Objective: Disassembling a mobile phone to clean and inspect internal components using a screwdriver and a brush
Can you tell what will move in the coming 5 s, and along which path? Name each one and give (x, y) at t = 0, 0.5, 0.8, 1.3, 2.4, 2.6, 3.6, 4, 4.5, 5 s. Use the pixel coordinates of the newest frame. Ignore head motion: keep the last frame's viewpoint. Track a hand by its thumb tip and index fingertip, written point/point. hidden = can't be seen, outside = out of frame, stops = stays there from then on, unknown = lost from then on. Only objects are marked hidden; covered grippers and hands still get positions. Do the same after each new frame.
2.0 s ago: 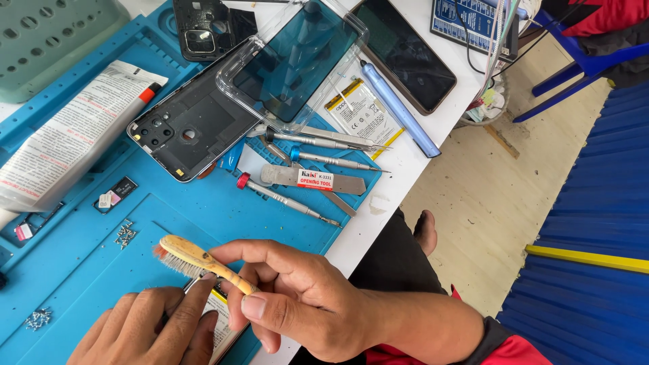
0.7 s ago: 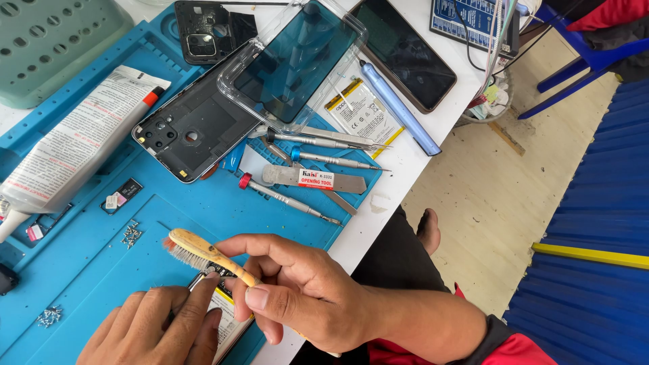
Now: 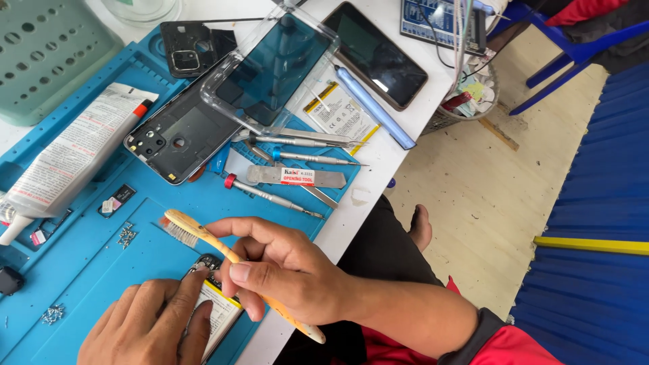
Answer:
yellow-orange toothbrush: (241, 268) (242, 265) (246, 268) (265, 267) (273, 265) (273, 264) (281, 263) (294, 273) (317, 274) (307, 273)
opened phone with exposed battery: (205, 319) (202, 328) (202, 331) (195, 337) (194, 337) (195, 336) (198, 334) (197, 333) (186, 332) (173, 339)
left hand: (204, 297)/(200, 265) (204, 307)/(207, 269) (203, 309)/(203, 271) (210, 311)/(200, 274) (211, 312)/(203, 280) (211, 312)/(204, 281) (215, 307)/(208, 282) (210, 309)/(205, 283) (206, 291)/(197, 286) (191, 296)/(184, 296)
right hand: (233, 268)/(203, 234) (232, 271)/(206, 230) (235, 272)/(208, 231) (257, 273)/(229, 229) (265, 268)/(238, 228) (264, 267)/(238, 228) (274, 271)/(246, 226) (297, 286)/(264, 243) (320, 281)/(297, 248) (319, 298)/(301, 259)

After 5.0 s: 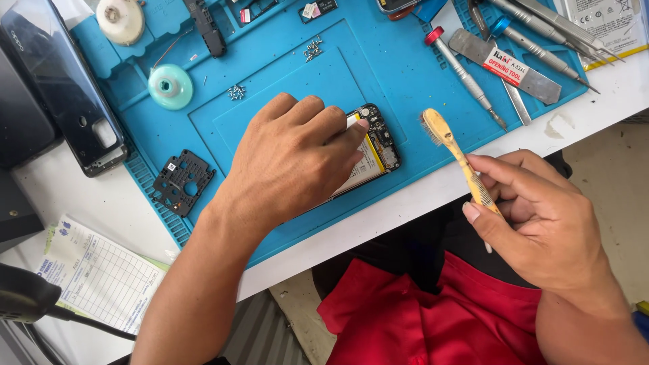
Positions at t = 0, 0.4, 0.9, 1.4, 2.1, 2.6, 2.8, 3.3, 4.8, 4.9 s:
yellow-orange toothbrush: (469, 174) (449, 179) (453, 169) (450, 170) (418, 159) (405, 149) (427, 169) (426, 163) (417, 174) (411, 168)
left hand: (363, 131)/(356, 128) (360, 140)/(356, 128) (358, 140)/(355, 129) (359, 146)/(356, 127) (359, 140)/(355, 130) (360, 143)/(354, 130) (359, 146)/(355, 128) (359, 144)/(352, 131) (347, 137)/(343, 139) (348, 137)/(344, 137)
right hand: (467, 205)/(469, 158) (456, 211)/(454, 167) (459, 200)/(461, 161) (459, 202)/(456, 165) (443, 190)/(424, 162) (432, 182)/(413, 155) (451, 200)/(434, 173) (445, 198)/(433, 164) (436, 209)/(422, 180) (434, 202)/(418, 174)

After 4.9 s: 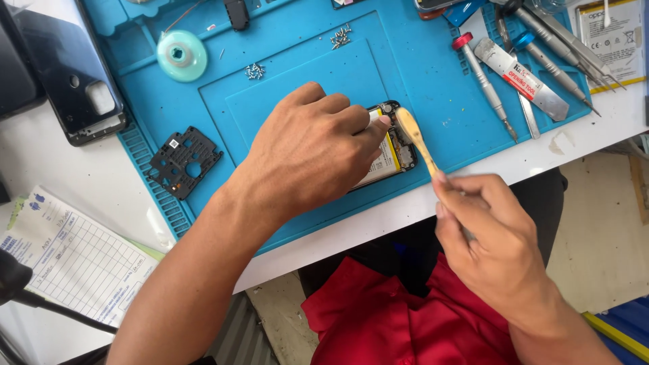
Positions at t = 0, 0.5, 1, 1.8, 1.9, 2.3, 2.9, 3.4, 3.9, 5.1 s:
yellow-orange toothbrush: (432, 168) (457, 182) (442, 193) (437, 185) (428, 172) (439, 172) (445, 168) (447, 177) (439, 171) (438, 175)
right hand: (450, 203)/(440, 174) (467, 218)/(467, 189) (456, 223)/(447, 194) (451, 215)/(447, 189) (443, 201)/(435, 177) (454, 202)/(447, 175) (458, 200)/(449, 171) (461, 206)/(455, 181) (456, 200)/(446, 177) (453, 205)/(443, 177)

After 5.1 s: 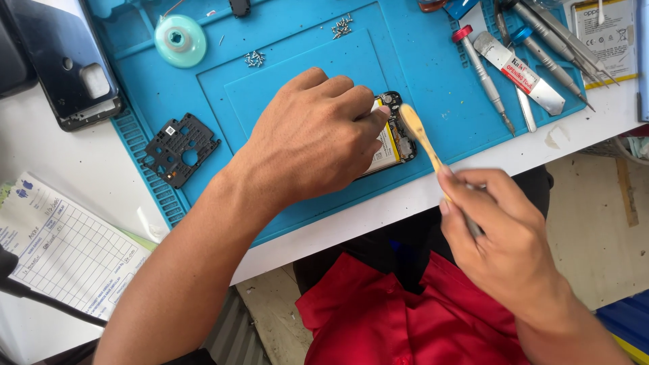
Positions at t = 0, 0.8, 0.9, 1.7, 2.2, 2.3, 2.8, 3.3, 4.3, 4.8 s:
yellow-orange toothbrush: (437, 165) (438, 177) (431, 167) (444, 168) (437, 163) (428, 145) (429, 150) (460, 165) (476, 157) (471, 163)
opened phone with exposed battery: (345, 145) (340, 143) (339, 143) (343, 144) (337, 143) (337, 140) (338, 141) (340, 144) (330, 146) (343, 148)
left hand: (374, 133)/(369, 123) (370, 130)/(362, 127) (370, 129)/(365, 124) (374, 131)/(368, 121) (374, 135)/(369, 120) (376, 141)/(373, 117) (374, 136)/(371, 118) (380, 151)/(374, 116) (377, 190)/(364, 95) (382, 200)/(377, 95)
right hand: (452, 196)/(443, 167) (454, 209)/(442, 179) (449, 200)/(437, 168) (460, 198)/(448, 169) (452, 198)/(441, 167) (444, 184)/(432, 153) (446, 184)/(433, 156) (472, 201)/(470, 171) (476, 197)/(489, 164) (471, 201)/(484, 169)

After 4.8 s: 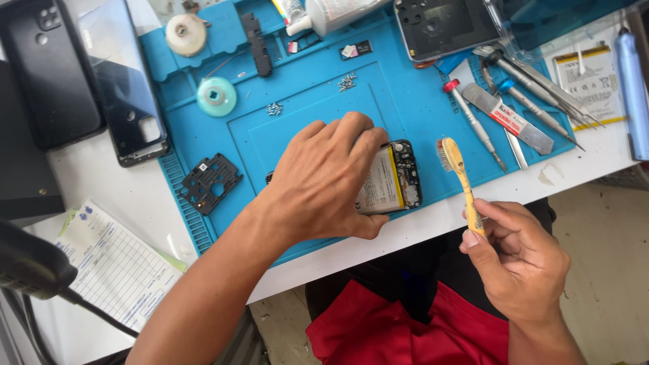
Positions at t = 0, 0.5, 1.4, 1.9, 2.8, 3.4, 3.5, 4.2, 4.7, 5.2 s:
yellow-orange toothbrush: (469, 197) (480, 211) (490, 231) (461, 258) (462, 259) (484, 282) (470, 271) (474, 265) (451, 247) (461, 233)
opened phone with exposed battery: (351, 182) (375, 195) (381, 207) (386, 212) (387, 208) (386, 207) (385, 207) (366, 188) (368, 189) (360, 170)
left hand: (386, 229)/(380, 138) (403, 233)/(390, 158) (412, 239)/(394, 172) (413, 246)/(394, 174) (413, 249)/(397, 169) (411, 252)/(397, 171) (411, 251)/(403, 169) (392, 231)/(378, 141) (397, 220)/(390, 144) (394, 193)/(384, 115)
right hand: (470, 233)/(481, 203) (476, 250)/(489, 212) (485, 277)/(502, 235) (466, 285)/(481, 260) (469, 279)/(482, 258) (484, 303)/(499, 274) (475, 293)/(489, 265) (478, 287)/(494, 265) (456, 274)/(471, 249) (464, 261)/(476, 236)

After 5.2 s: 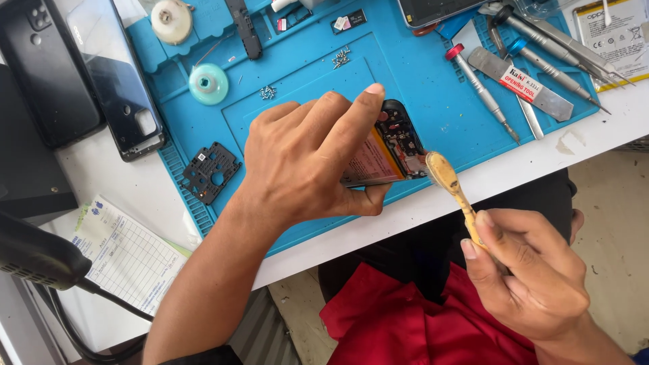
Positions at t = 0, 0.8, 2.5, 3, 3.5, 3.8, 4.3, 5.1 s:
yellow-orange toothbrush: (469, 213) outside hidden (485, 212) (475, 176) (459, 178) (493, 185) (458, 225)
opened phone with exposed battery: (357, 152) (358, 158) (358, 165) (357, 165) (352, 167) (352, 169) (343, 165) (361, 157)
left hand: (395, 174)/(377, 91) (394, 185)/(383, 102) (397, 192)/(390, 107) (394, 193)/(399, 110) (391, 203)/(400, 115) (390, 207)/(398, 120) (384, 203)/(382, 114) (404, 190)/(389, 96)
right hand: (473, 242)/(484, 215) (637, 197)/(642, 182) unknown

